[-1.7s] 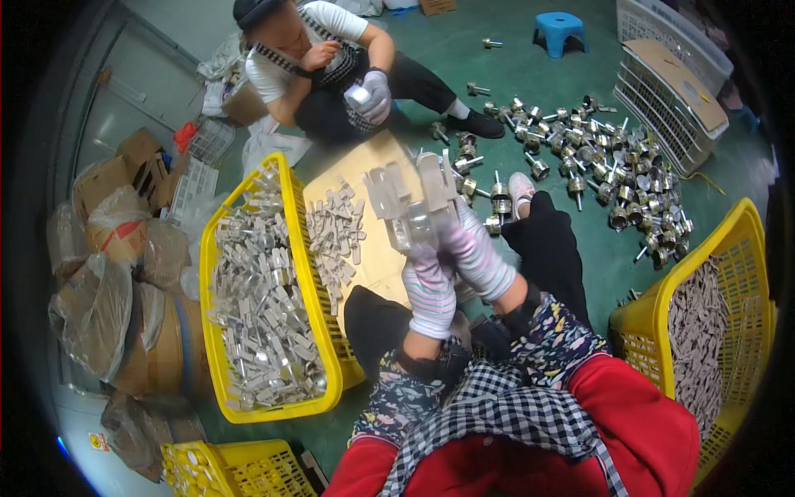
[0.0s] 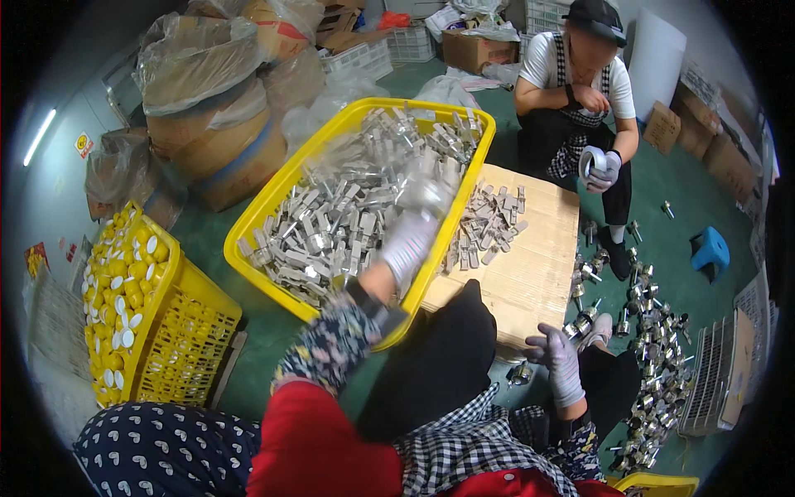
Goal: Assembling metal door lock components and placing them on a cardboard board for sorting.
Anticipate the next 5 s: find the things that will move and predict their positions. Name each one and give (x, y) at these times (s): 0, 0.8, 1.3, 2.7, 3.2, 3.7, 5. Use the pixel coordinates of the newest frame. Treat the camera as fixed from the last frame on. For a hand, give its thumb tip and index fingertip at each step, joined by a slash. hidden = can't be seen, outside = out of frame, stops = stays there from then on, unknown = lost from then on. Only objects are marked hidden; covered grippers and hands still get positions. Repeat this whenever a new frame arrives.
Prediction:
left hand: (444, 221)/(441, 237) (435, 325)/(425, 300) (555, 244)/(541, 232) (566, 254)/(565, 266) (540, 336)/(541, 347) (540, 369)/(541, 374) (540, 350)/(540, 358)
right hand: (560, 332)/(542, 328) (521, 380)/(525, 369) (593, 367)/(603, 346) (596, 384)/(602, 372) (545, 337)/(549, 325) (511, 221)/(526, 206) (569, 296)/(571, 277)

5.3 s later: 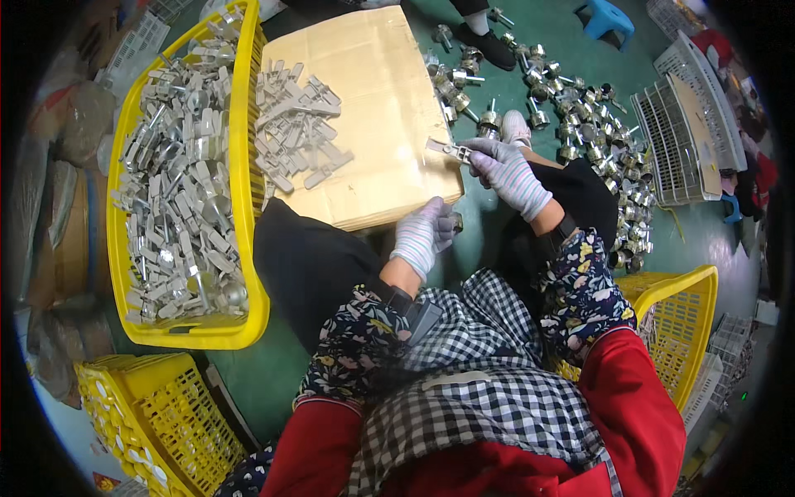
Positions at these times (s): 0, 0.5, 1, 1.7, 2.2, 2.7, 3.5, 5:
flat metal latch strip: (450, 150) (432, 168) stops
flat metal latch strip: (328, 169) (328, 169) (328, 169) (328, 169) (358, 162) (390, 155) (426, 150) (430, 147)
left hand: (440, 199)/(448, 210) (445, 203)/(450, 210) (443, 204)/(449, 213) (451, 200)/(459, 212) (428, 236)/(440, 226) (445, 202)/(447, 203) (440, 204)/(448, 215) (455, 210)/(449, 204)
right hand: (473, 154)/(462, 149) (452, 161)/(451, 162) (452, 162)/(451, 162) (456, 148)/(471, 125) (302, 192)/(312, 185) (403, 148)/(400, 135) (442, 145)/(443, 143) (313, 157)/(333, 150)

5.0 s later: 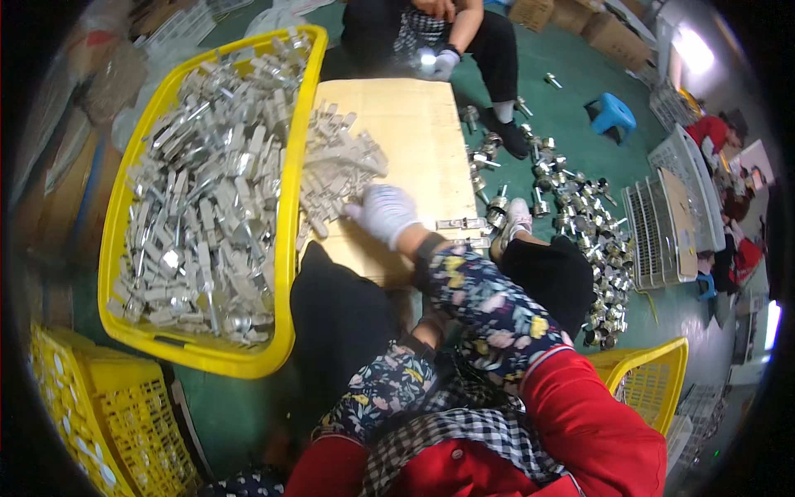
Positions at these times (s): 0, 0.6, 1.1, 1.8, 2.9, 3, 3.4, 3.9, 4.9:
flat metal latch strip: hidden (446, 176) (454, 202) (452, 203) (464, 203) stops
right hand: (353, 206)/(370, 204) (457, 177)/(457, 170) (464, 198)/(462, 197) (463, 198)/(459, 200) (483, 223)/(493, 226) (480, 230)/(492, 231) (470, 239)/(482, 238) (471, 243)/(483, 238) (468, 235)/(470, 236)

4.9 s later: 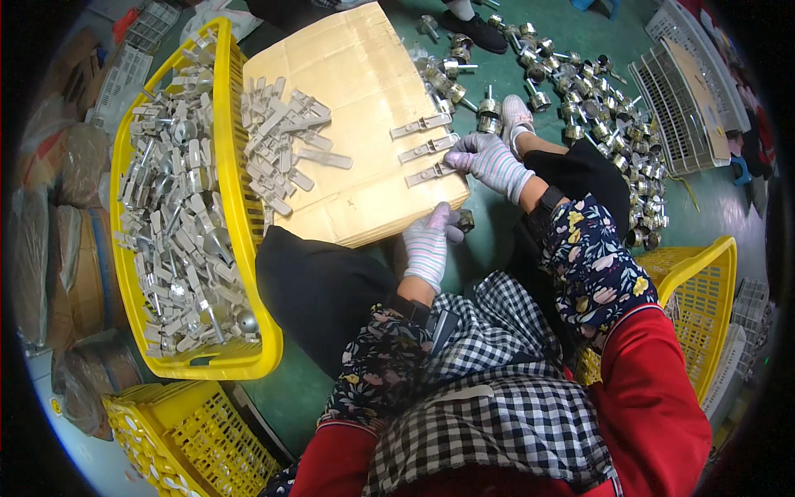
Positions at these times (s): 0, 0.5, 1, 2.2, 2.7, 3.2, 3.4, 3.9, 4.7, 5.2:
flat metal latch strip: (325, 158) (325, 158) (325, 158) (325, 158) (325, 158) (338, 128) (404, 83) (406, 107) stops
left hand: (443, 205)/(453, 214) (446, 206)/(454, 215) (444, 204)/(455, 215) (446, 202)/(453, 211) (448, 217)/(452, 209) (446, 198)/(448, 196) (446, 202)/(456, 212) stops
right hand: (447, 158)/(453, 157) (446, 160)/(456, 158) (449, 159)/(455, 153) (447, 158)/(464, 148) (351, 164)/(366, 153) (364, 132)/(365, 121) (421, 77)/(420, 80) (428, 103)/(419, 104) (421, 101)/(420, 99) (424, 100)/(434, 86)

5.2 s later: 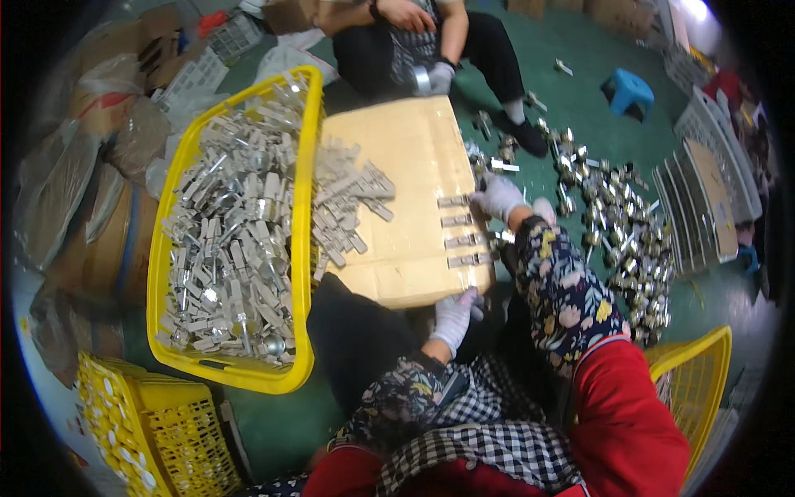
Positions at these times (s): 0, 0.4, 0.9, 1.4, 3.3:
flat metal latch strip: hidden hidden (377, 185) (461, 165) (467, 184)
left hand: (477, 290)/(478, 297) (464, 304)/(469, 293) (476, 296)/(483, 298) (472, 287)/(479, 300) (479, 304)/(475, 296)
right hand: (474, 196)/(483, 185) (368, 215)/(374, 197) (399, 188)/(394, 181) (476, 168)/(476, 163) (401, 189)/(409, 183)

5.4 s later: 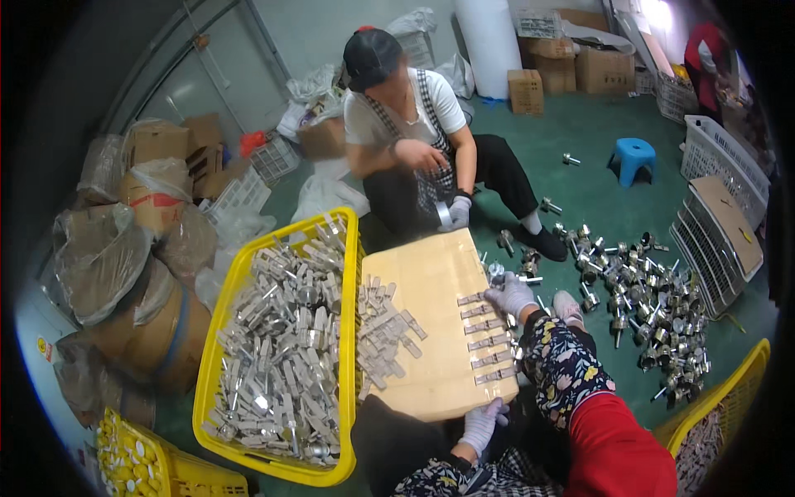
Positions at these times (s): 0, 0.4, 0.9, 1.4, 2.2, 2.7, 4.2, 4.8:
metal cylinder with shaft: hidden (515, 402) (515, 402) (538, 360) (462, 368) (450, 372) (461, 365) (464, 347)
left hand: (500, 399)/(504, 406) (498, 393)/(501, 398) (484, 399)/(489, 411) (487, 396)/(493, 406) (505, 386)/(513, 395) (512, 390)/(520, 395) (490, 374)/(470, 360) (487, 337)/(470, 348)
right hand: (488, 293)/(504, 280) (545, 308)/(560, 298) (523, 387)/(537, 384) (539, 350)/(533, 350) (498, 368)/(487, 333) (493, 367)/(480, 341) (485, 355)/(481, 346) (493, 358)/(482, 324)

